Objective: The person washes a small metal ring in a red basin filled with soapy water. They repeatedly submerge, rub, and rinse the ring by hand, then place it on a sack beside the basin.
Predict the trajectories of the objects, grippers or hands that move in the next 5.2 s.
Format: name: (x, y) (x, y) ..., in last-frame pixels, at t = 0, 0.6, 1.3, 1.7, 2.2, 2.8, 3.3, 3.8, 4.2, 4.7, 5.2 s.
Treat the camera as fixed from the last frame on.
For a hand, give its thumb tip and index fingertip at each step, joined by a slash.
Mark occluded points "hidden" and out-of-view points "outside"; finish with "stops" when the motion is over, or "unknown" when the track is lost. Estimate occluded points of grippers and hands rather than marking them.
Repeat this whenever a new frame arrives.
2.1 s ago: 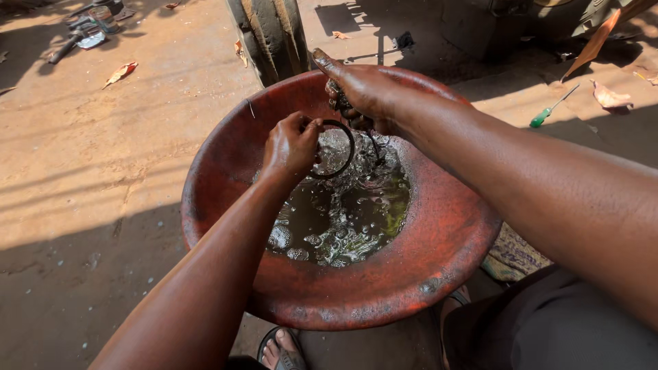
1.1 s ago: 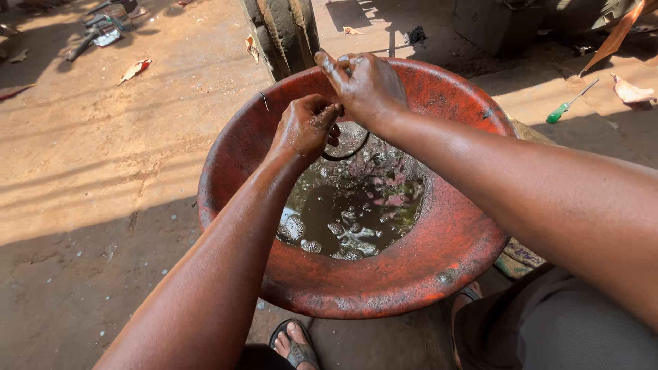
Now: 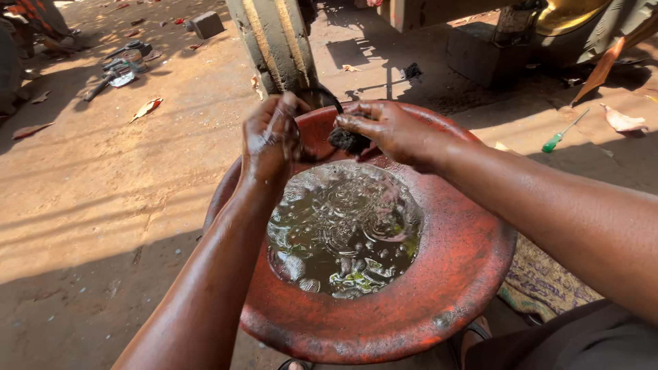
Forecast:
dark metal ring: (313, 116) (334, 175) (305, 138) (308, 137) (306, 139) (325, 151) (319, 147) (334, 155) (337, 161) (346, 144) (332, 146)
dark wet scrubbing rag: (349, 140) (362, 149) (364, 132) (347, 131) (341, 121) (345, 120) (355, 140) (347, 127) (357, 128) (377, 124) (365, 141)
left hand: (293, 98)/(305, 115) (340, 151)/(335, 165) (275, 123)/(293, 132) (288, 116)/(306, 128) (298, 118)/(313, 135) (325, 120)/(337, 141) (304, 125)/(311, 135) (328, 125)/(339, 128) (334, 122)/(342, 137) (328, 120)/(333, 140) (327, 114)/(334, 132)
right hand: (340, 126)/(339, 133) (359, 161)/(356, 150) (369, 104)/(351, 126) (344, 141)/(344, 135) (333, 124)/(326, 127) (354, 131)/(350, 134) (349, 137)/(344, 147) (354, 133)/(346, 118) (345, 133)/(340, 123) (358, 122)/(354, 121) (356, 127)/(350, 127)

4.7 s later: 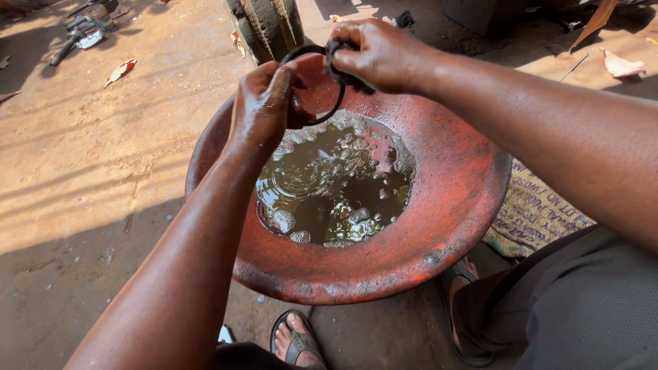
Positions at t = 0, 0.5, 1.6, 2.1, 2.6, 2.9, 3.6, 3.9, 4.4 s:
dark metal ring: (308, 85) (293, 87) outside (572, 198) (508, 203) hidden hidden hidden hidden
dark metal ring: hidden hidden hidden hidden hidden hidden hidden (300, 164) (309, 126)
dark wet scrubbing rag: (344, 64) (333, 85) outside (597, 211) (523, 86) outside (361, 106) (377, 130) (384, 108)
left hand: (293, 63)/(301, 88) (290, 55)/(300, 77) (280, 118)/(267, 118) (293, 156)/(284, 152) (305, 150)/(294, 145) (297, 161)/(287, 154) (287, 206)/(281, 203) (272, 139)/(269, 155) (293, 88)/(291, 107)
right hand: (326, 65)/(322, 66) (325, 72)/(320, 73) outside (593, 203)/(591, 214) (515, 99)/(508, 96) (445, 17)/(442, 19) (357, 123)/(348, 114) (382, 135)/(366, 134) (301, 86)/(310, 94)

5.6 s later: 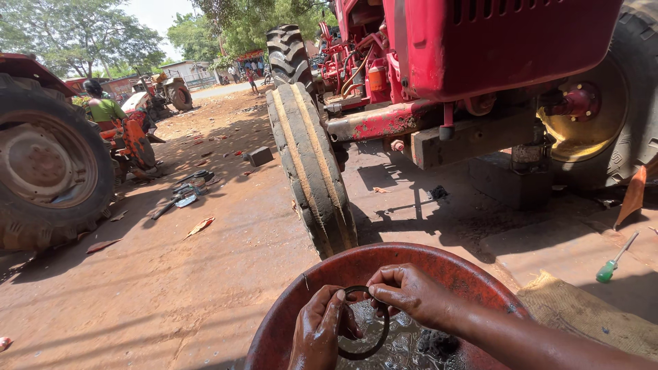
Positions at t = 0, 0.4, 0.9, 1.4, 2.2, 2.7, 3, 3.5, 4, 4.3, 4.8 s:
dark metal ring: (356, 323) (376, 327) (357, 316) (360, 314) (352, 318) (354, 328) (345, 319) (365, 337) (346, 315) (327, 290) (322, 306)
left hand: (340, 291)/(352, 301) (358, 303)/(361, 319) (345, 295)/(358, 303) (343, 292)/(356, 297) (343, 290)/(360, 296) (341, 287)/(358, 304) (323, 286)/(339, 300) (354, 302)/(365, 324) (336, 283)/(354, 302) (316, 268)/(335, 280) (314, 273)/(329, 285)
right hand: (370, 288)/(371, 295) (379, 296)/(379, 297) (377, 287)/(373, 292) (380, 295)/(376, 304) (375, 291)/(362, 291) (372, 293)/(364, 303) (374, 308)/(360, 310) (376, 301)/(371, 312) (374, 298)/(363, 312) (384, 307)/(387, 315) (515, 234)/(522, 244)

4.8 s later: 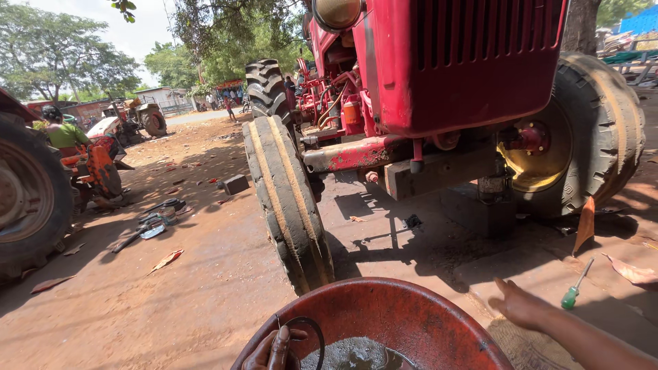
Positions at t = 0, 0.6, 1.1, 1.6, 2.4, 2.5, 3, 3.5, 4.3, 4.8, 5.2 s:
dark metal ring: (298, 347) (332, 366) (324, 360) (318, 354) (305, 336) (314, 362) outside outside outside outside (323, 355)
dark wet scrubbing rag: outside outside outside outside outside outside outside outside (355, 369) (362, 358) outside
left hand: (291, 311)/(306, 324) (312, 331)/(334, 346) (299, 328)/(319, 346) (300, 318)/(326, 332) (296, 315)/(315, 323) (314, 335)/(324, 344) outside (333, 361)/outside (344, 356)/outside (326, 331)/(337, 360) (303, 321)/(318, 344)
right hand: (489, 269)/(497, 278) (351, 330)/(348, 333) (350, 350)/(346, 353) (343, 320)/(334, 335) outside outside/(377, 367) outside outside (364, 363)/(358, 349) (361, 347)/(358, 351) (367, 354)/(356, 346)

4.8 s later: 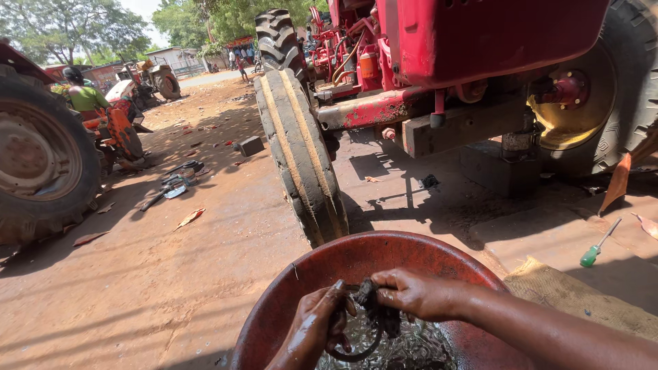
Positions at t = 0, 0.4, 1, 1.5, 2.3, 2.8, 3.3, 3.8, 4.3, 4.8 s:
dark metal ring: (352, 324) (335, 307) (364, 346) (372, 332) (365, 348) (358, 326) (340, 311) (362, 331) (337, 307) (348, 302)
dark wet scrubbing rag: (376, 305) (377, 328) (382, 330) (379, 317) (384, 330) (379, 323) (373, 334) (382, 310) (374, 328) (381, 304)
left hand: (338, 285)/(349, 312) (315, 276)/(331, 297) (346, 304)/(357, 320) (351, 298)/(363, 307) (349, 295)/(357, 312) (334, 284)/(338, 303) (320, 273)/(329, 289) (352, 284)/(356, 302) (322, 272)/(332, 284) (339, 265)/(348, 277)
right hand: (373, 300)/(370, 305) (379, 307)/(368, 301) (371, 310)/(363, 311) (367, 300)/(366, 304) (368, 305)/(369, 314) (370, 302)/(363, 312) (372, 311)/(360, 314) (376, 293)/(375, 296) (372, 302)/(367, 309) (372, 281)/(369, 286)

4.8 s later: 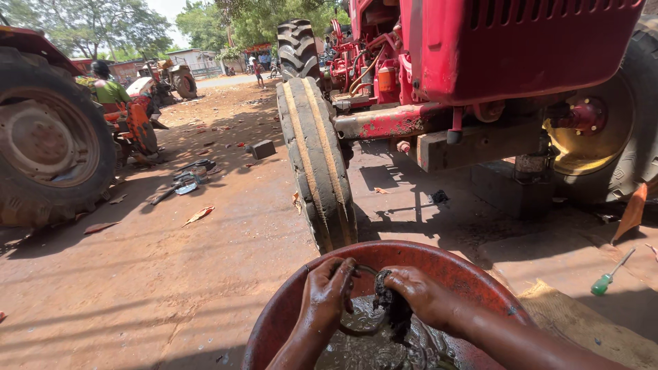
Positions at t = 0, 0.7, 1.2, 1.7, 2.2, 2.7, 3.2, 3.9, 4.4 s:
dark metal ring: (360, 300) (368, 307) (348, 299) (345, 307) (359, 341) (367, 347) (379, 344) (374, 333) (360, 314)
dark wet scrubbing rag: (393, 303) (398, 301) (370, 333) (438, 359) (429, 350) (429, 357) (376, 318) (390, 305) (398, 311)
left hand: (354, 263)/(361, 275) (370, 269)/(370, 284) (338, 268)/(343, 272) (331, 276)/(329, 280) (349, 311)/(355, 324) (354, 318)/(365, 327) (366, 320)/(377, 323) (363, 292)/(370, 308) (345, 273)/(357, 289)
right hand: (384, 282)/(380, 287) (390, 281)/(387, 284) (379, 317)/(372, 322) (433, 335)/(422, 330) (433, 362)/(418, 346) outside/(422, 351) (384, 321)/(378, 304) (392, 303)/(391, 299) (387, 301)/(387, 292)

